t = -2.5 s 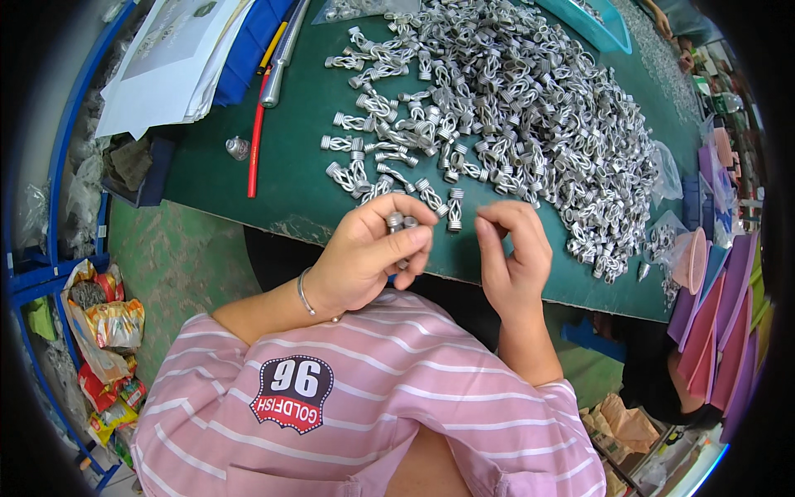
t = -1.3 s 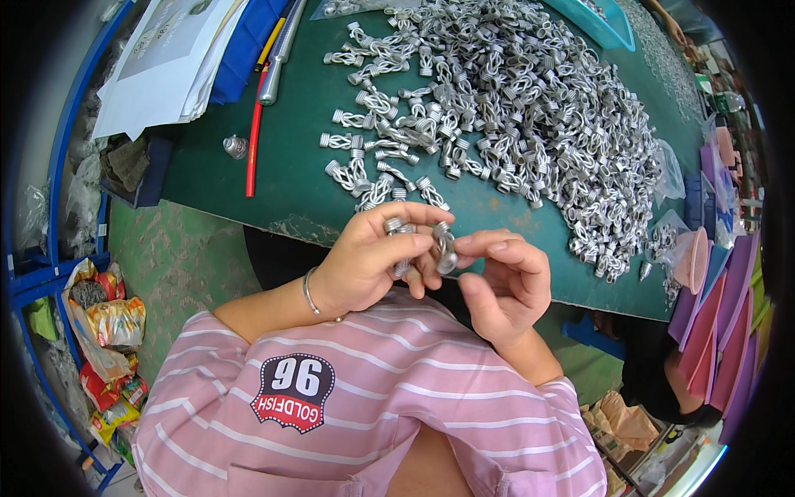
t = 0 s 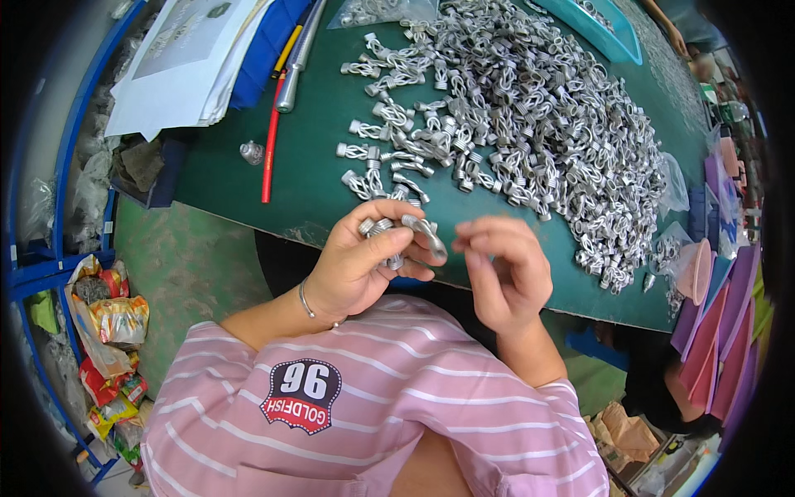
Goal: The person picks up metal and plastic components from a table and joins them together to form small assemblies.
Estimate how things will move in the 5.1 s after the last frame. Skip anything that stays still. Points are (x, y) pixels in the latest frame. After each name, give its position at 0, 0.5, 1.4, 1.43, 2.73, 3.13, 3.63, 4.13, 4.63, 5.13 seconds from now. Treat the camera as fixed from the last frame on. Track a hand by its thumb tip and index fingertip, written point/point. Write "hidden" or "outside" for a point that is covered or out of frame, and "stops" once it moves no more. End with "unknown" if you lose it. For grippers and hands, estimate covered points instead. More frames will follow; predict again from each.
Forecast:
bunch of silver metal parts: hidden hidden hidden hidden (391, 248) (399, 250) (377, 238) (382, 235) (389, 241) (322, 222)
silver openwork metal part: (424, 235) (400, 230) hidden hidden hidden hidden hidden hidden hidden hidden
silver openwork metal part: hidden (456, 203) (480, 246) (482, 247) (448, 234) (451, 249) hidden hidden hidden hidden
silver openwork metal part: hidden hidden hidden hidden hidden hidden (419, 226) (441, 232) (440, 246) hidden
left hand: (401, 230)/(418, 213) (376, 218)/(400, 208) (432, 238)/(442, 221) (428, 242)/(438, 224) (425, 261)/(426, 237) (437, 267)/(443, 238) (389, 222)/(403, 220) (416, 252)/(413, 222) (420, 257)/(426, 232) (343, 206)/(347, 204)
right hand: (466, 249)/(476, 240) (466, 225)/(467, 217) (505, 251)/(492, 244) (505, 253)/(493, 245) (451, 254)/(465, 239) (467, 260)/(487, 238) (437, 251)/(448, 234) (467, 237)/(465, 228) (454, 269)/(492, 248) (402, 234)/(410, 207)

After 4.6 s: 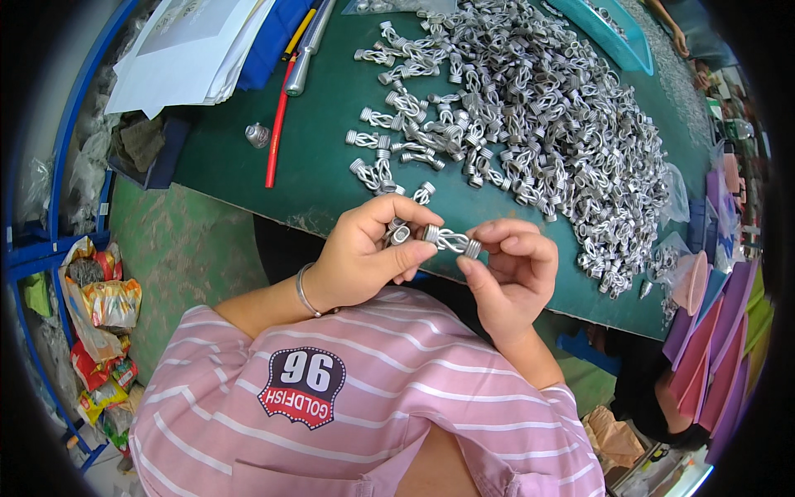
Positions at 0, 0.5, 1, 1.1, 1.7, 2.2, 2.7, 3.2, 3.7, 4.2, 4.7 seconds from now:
bunch of silver metal parts: (396, 234) (328, 210) (380, 215) (380, 210) (381, 210) (367, 193) (416, 217) (402, 207) (379, 189) (399, 197) (408, 208)
silver openwork metal part: hidden (412, 206) (437, 216) (437, 216) (424, 213) hidden hidden hidden hidden hidden hidden
silver openwork metal part: hidden hidden hidden hidden hidden (472, 161) (459, 223) (457, 214) hidden hidden hidden
silver openwork metal part: hidden hidden hidden hidden hidden hidden hidden hidden (428, 154) (449, 201) (461, 206)
left hand: (427, 251)/(435, 226) (351, 194)/(355, 193) (414, 227)/(418, 208) (416, 228)/(417, 208) (406, 193)/(422, 182) (404, 183)/(410, 172) (454, 234)/(458, 212) (439, 204)/(452, 196) (390, 150)/(404, 151) (439, 211)/(444, 190) (443, 207)/(454, 197)
right hand: (461, 265)/(502, 246) (409, 227)/(418, 199) (455, 227)/(468, 211) (452, 229)/(466, 211) (447, 241)/(465, 232) (464, 166)/(476, 157) (469, 232)/(476, 214) (465, 235)/(496, 212) (440, 166)/(444, 147) (460, 222)/(467, 200) (469, 227)/(514, 199)

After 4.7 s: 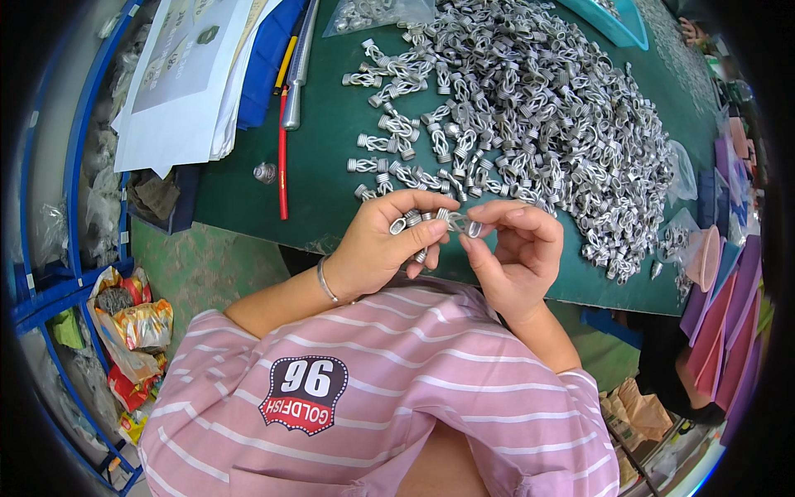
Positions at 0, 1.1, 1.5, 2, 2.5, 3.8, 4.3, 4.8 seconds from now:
bunch of silver metal parts: (411, 227) (413, 220) (408, 217) (414, 229) (412, 229) (336, 265) hidden hidden
silver openwork metal part: hidden (463, 205) (460, 219) (467, 225) (468, 215) hidden hidden hidden
left hand: (442, 224)/(454, 211) (449, 229)/(443, 219) (445, 227)/(443, 213) (450, 243)/(451, 217) (448, 240)/(435, 171) (345, 269)/(373, 250) (438, 220)/(444, 203) (366, 271)/(371, 254)
right hand: (467, 241)/(505, 216) (477, 215)/(482, 207) (478, 233)/(492, 202) (476, 242)/(506, 213) (478, 229)/(497, 209) (612, 227)/(618, 214) (474, 232)/(479, 205) (485, 229)/(490, 223)

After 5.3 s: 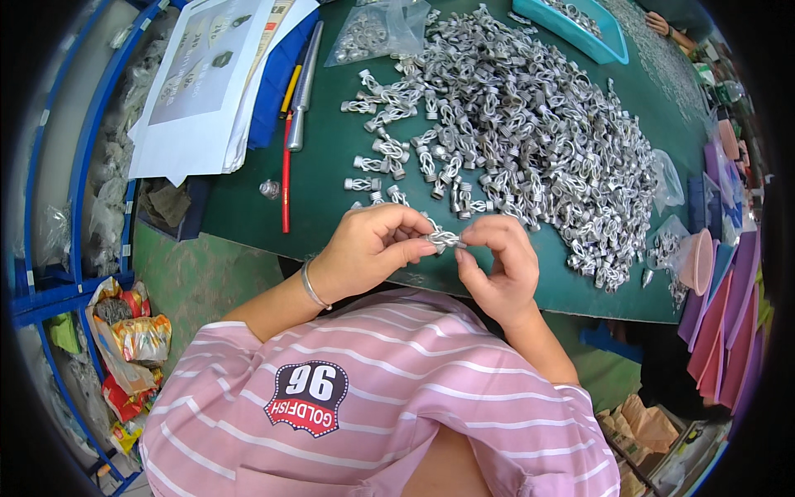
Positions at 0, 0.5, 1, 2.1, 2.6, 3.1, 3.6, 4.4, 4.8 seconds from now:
silver openwork metal part: (445, 239) (450, 244) (409, 233) (415, 233) (417, 245) hidden hidden hidden hidden
silver openwork metal part: hidden hidden hidden hidden hidden hidden (429, 242) (429, 242) (440, 227)
left hand: (423, 252)/(425, 234) (434, 250)/(436, 223) (395, 222)/(411, 208) (427, 237)/(437, 223) (435, 262)/(435, 234) (424, 228)/(422, 223) (407, 220)/(402, 221) (391, 196)/(391, 209) (421, 242)/(418, 216)
right hand: (462, 249)/(469, 234) (458, 261)/(480, 238) (466, 237)/(473, 226) (454, 256)/(486, 238) (446, 248)/(455, 235) (456, 251)/(451, 236) (596, 222)/(598, 215) (469, 259)/(467, 233) (454, 241)/(452, 228)

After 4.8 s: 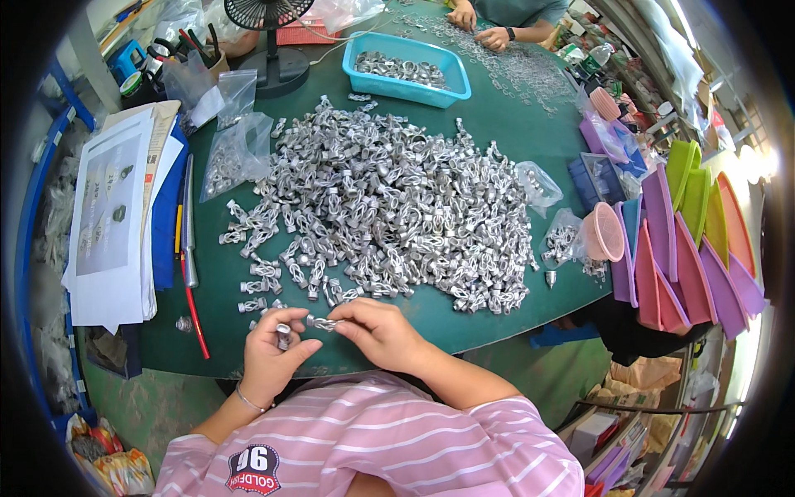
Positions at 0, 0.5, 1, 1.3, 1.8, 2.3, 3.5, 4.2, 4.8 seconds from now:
bunch of silver metal parts: (284, 335) (296, 350) (300, 333) (214, 314) (265, 332) hidden (308, 329) (295, 326) (306, 335)
silver openwork metal part: (322, 323) (330, 344) (324, 338) hidden hidden hidden hidden hidden hidden
silver openwork metal part: hidden hidden hidden hidden (326, 319) (336, 316) (337, 334) hidden hidden
left hand: (312, 339)/(302, 319) (327, 354)/(323, 335) (310, 330)/(324, 318) (224, 305)/(233, 303) (288, 335)/(285, 333) (336, 346)/(326, 343) (325, 330)/(337, 320) (319, 326)/(320, 316) (330, 338)/(334, 326)
right hand: (339, 330)/(333, 320) (341, 346)/(336, 338) (335, 352)/(338, 331) (292, 349)/(274, 335) (352, 340)/(346, 334) (353, 320)/(352, 313) (343, 347)/(354, 319) (363, 331)/(359, 324) (359, 344)/(379, 319)

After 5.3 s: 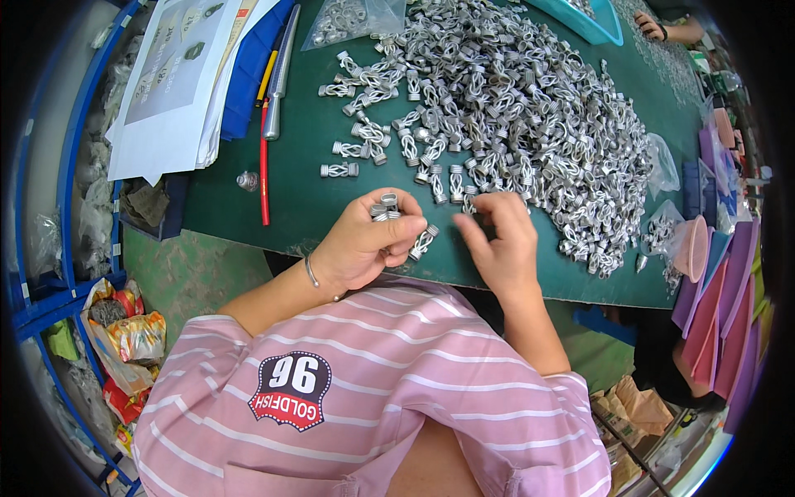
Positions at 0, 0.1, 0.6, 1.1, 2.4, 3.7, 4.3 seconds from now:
bunch of silver metal parts: (385, 210) (385, 207) (399, 224) (389, 226) (393, 224) (390, 230) (391, 230)
silver openwork metal part: (470, 200) (471, 201) (446, 229) (466, 229) hidden hidden hidden
silver openwork metal part: (456, 184) (456, 184) (456, 184) (456, 184) (432, 230) stops
left hand: (417, 217)/(420, 210) (417, 216)/(419, 210) (433, 238)/(435, 219) (427, 237)/(427, 215) (426, 238)/(424, 216) (417, 224)/(430, 225) (415, 222)/(429, 224)
right hand: (471, 216)/(481, 205) (469, 216)/(478, 206) (460, 243)/(473, 234) (478, 224)/(478, 214) (456, 232)/(449, 221) (445, 243)/(483, 202) (444, 244)/(460, 220)

